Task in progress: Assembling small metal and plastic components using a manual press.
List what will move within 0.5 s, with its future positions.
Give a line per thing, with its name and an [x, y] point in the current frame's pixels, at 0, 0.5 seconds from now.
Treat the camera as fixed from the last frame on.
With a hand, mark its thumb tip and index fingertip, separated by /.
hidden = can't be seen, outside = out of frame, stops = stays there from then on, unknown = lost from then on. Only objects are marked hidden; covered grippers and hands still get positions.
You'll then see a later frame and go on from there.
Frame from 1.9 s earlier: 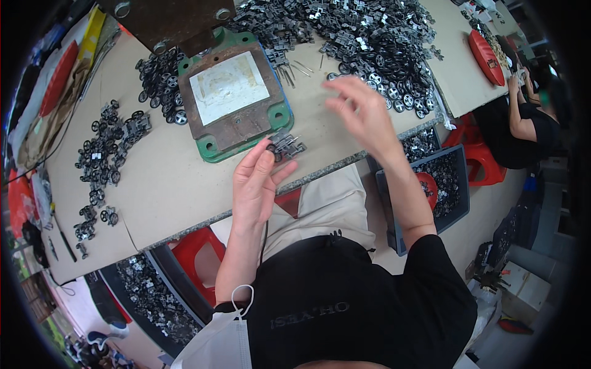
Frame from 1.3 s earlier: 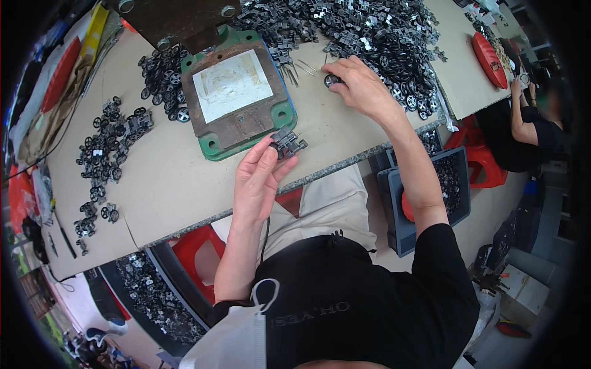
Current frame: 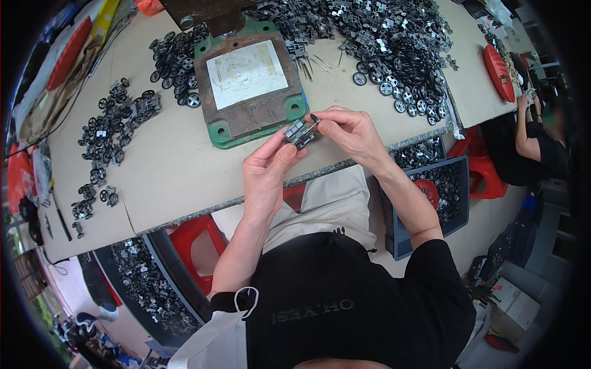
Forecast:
black spoked toy wheel: [315, 120] [295, 134]
right hand: [320, 125]/[307, 113] [302, 145]/[293, 120]

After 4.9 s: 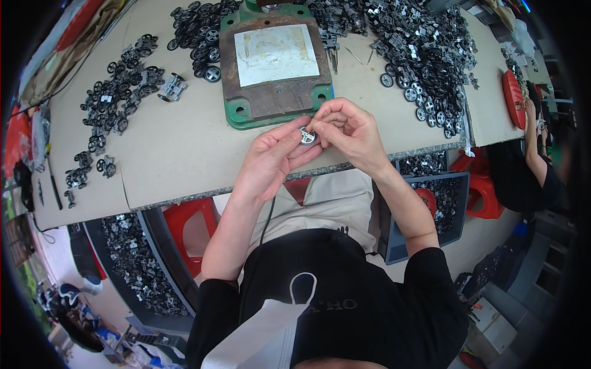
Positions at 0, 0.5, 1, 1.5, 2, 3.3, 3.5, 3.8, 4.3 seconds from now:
thin metal axle pin: [312, 129] [320, 132] [327, 132] [326, 133] [328, 131] [326, 128] stops
metal toy chassis: hidden hidden [382, 44] [374, 51] [355, 103] [350, 105] [348, 106] stops
left hand: [297, 130]/[310, 117] [300, 137]/[308, 118] [304, 138]/[315, 122] [302, 140]/[311, 121] [308, 142]/[311, 123] unknown
right hand: [319, 124]/[316, 118] [318, 139]/[314, 128] [379, 46]/[378, 33] [385, 53]/[383, 47] [362, 110]/[360, 95] [351, 118]/[357, 94] [350, 118]/[356, 95] stops

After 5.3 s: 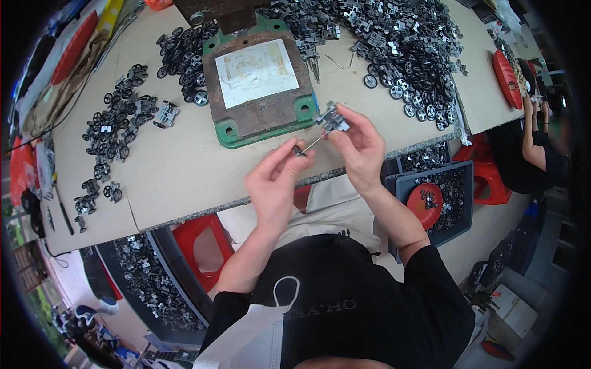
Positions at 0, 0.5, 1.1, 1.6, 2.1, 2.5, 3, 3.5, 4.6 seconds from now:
black spoked toy wheel: [299, 151] [300, 146] [305, 145] [291, 147] [291, 147] [292, 148] [297, 148] [297, 149] [250, 74]
metal toy chassis: [331, 119] [328, 118] [320, 127] [305, 137] [305, 136] [305, 136] [310, 137] [310, 139] [242, 67]
black spoked toy wheel: [370, 81] [370, 81] [370, 81] [370, 81] [362, 90] [360, 96] [331, 128] [331, 129] [244, 58]
left hand: [300, 157]/[295, 136] [302, 151]/[300, 132] [300, 148]/[300, 132] [284, 148]/[286, 133] [285, 147]/[289, 132] [286, 147]/[291, 132] [290, 149]/[297, 132] [292, 149]/[297, 131] [245, 75]/[236, 65]
right hand: [328, 134]/[332, 107] [328, 137]/[333, 109] [318, 142]/[325, 115] [358, 107]/[353, 92] [369, 93]/[366, 84] [370, 110]/[355, 94] [337, 136]/[321, 114] [337, 138]/[321, 118] [311, 103]/[305, 77]

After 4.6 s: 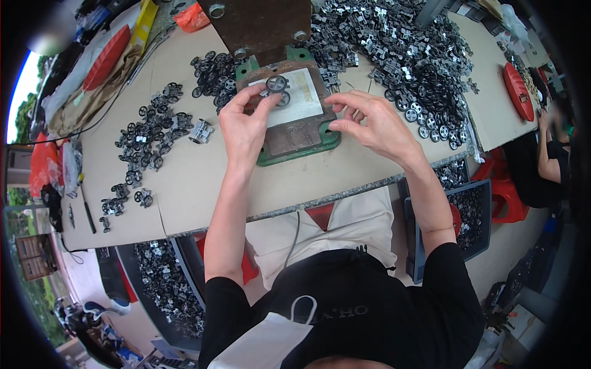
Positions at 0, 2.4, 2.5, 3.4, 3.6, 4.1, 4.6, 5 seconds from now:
metal toy chassis: [275, 92] hidden hidden [190, 135] stops
black spoked toy wheel: hidden hidden hidden [233, 142] [240, 163] [296, 173] [305, 174] [312, 170]
metal toy chassis: hidden hidden hidden [346, 87] [357, 102] [371, 115] stops
left hand: [277, 99]/[269, 90] [225, 122]/[210, 107] [220, 125]/[204, 109] [233, 143]/[233, 135] [238, 163]/[239, 146] [289, 171]/[301, 159] [292, 174]/[306, 158] [298, 173]/[309, 153]
right hand: [335, 127]/[330, 103] [371, 86]/[370, 75] [369, 89]/[369, 79] [349, 91]/[352, 88] [368, 107]/[370, 105] [356, 100]/[361, 97] [362, 96]/[362, 93] [328, 150]/[325, 143]

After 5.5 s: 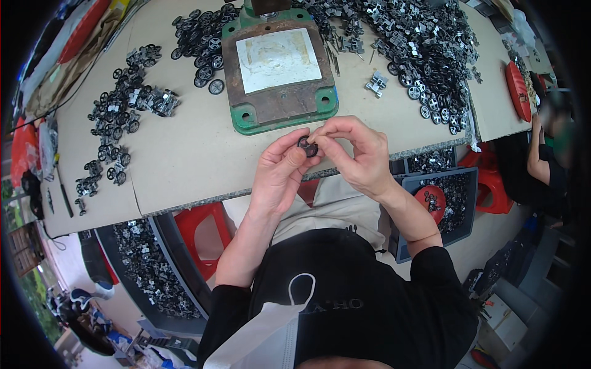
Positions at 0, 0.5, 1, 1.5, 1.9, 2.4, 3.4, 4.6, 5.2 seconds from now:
metal toy chassis: [376, 84] [376, 87] [356, 113] [346, 118] [346, 117] [346, 119] [338, 130] [319, 136] [323, 139]
thin metal axle pin: [312, 141] [318, 135] [326, 139] [323, 139] [323, 141] [323, 142] [326, 145] [317, 140] [318, 142]
metal toy chassis: hidden hidden hidden hidden hidden hidden [354, 47] [352, 53] [352, 107]
left hand: [297, 148]/[303, 127] [292, 145]/[305, 129] [306, 152]/[305, 132] [310, 156]/[304, 136] [314, 161]/[304, 140] [315, 162]/[304, 141] [315, 156]/[309, 136] [298, 146]/[306, 133] [298, 147]/[306, 134]
right hand: [323, 138]/[322, 127] [384, 87]/[377, 69] [353, 123]/[350, 105] [340, 133]/[343, 110] [340, 131]/[342, 111] [340, 133]/[343, 110] [333, 143]/[335, 123] [351, 56]/[362, 44] [392, 61]/[402, 44]

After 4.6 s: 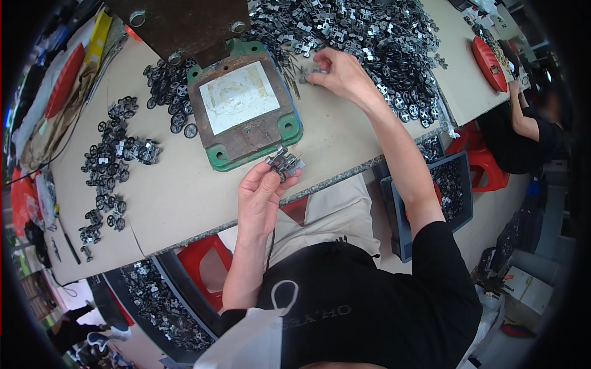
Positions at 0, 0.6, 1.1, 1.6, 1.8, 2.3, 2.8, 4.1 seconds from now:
metal toy chassis: [285, 162] [288, 165] [287, 165] [287, 165] [287, 164] [292, 166] [294, 169] [261, 138]
thin metal axle pin: [289, 165] [290, 166] [291, 167] [290, 167] [291, 167] [296, 170] [304, 168] hidden
metal toy chassis: [309, 74] [317, 127] [317, 127] [317, 127] [317, 127] [317, 127] [317, 127] hidden
black spoked toy wheel: hidden hidden hidden [362, 89] [364, 89] [337, 134] [315, 160] [266, 132]
left hand: [272, 174]/[278, 160] [273, 175]/[278, 161] [272, 175]/[278, 161] [273, 175]/[279, 161] [273, 175]/[279, 160] [276, 178]/[281, 163] [287, 183]/[285, 166] [266, 150]/[256, 135]
right hand: [311, 76]/[321, 61] [352, 71]/[359, 51] [361, 111]/[361, 99] [356, 104]/[356, 96] [367, 87]/[370, 76] [342, 144]/[334, 121] [322, 169]/[304, 152] [300, 150]/[295, 134]

